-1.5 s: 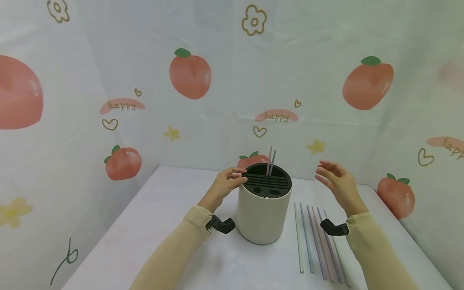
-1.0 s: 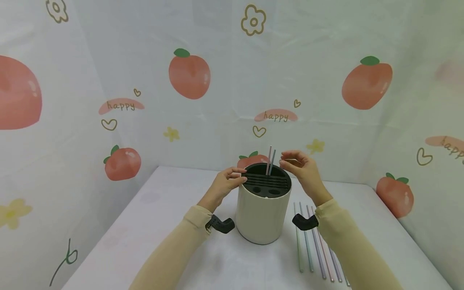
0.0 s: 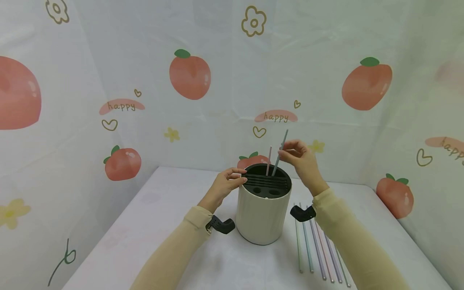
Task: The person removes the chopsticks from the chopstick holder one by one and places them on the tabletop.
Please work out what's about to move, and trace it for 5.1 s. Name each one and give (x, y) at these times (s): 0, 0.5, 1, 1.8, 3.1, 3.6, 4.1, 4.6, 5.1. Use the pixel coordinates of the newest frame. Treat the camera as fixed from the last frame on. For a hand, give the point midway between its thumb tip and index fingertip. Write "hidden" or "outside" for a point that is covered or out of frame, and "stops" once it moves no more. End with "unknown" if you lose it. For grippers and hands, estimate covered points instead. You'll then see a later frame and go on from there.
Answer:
light blue chopstick: (279, 155) (330, 131) (346, 205) (343, 245) stops
pink chopstick: (269, 160) (269, 160) (269, 160) (269, 160) (269, 160) (269, 160) (269, 161) (272, 158) (309, 128)
right hand: (280, 150) (341, 114) (346, 181) (335, 225) (330, 177) (284, 151) (267, 163) (269, 158) (319, 112)

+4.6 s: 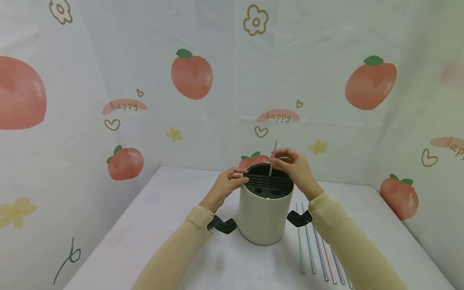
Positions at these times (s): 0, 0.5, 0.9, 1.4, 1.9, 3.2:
pink chopstick: (273, 158) (311, 128) (344, 167) (357, 229) (351, 245) hidden
right hand: (271, 158) (321, 111) (355, 138) (350, 209) (345, 227) unknown

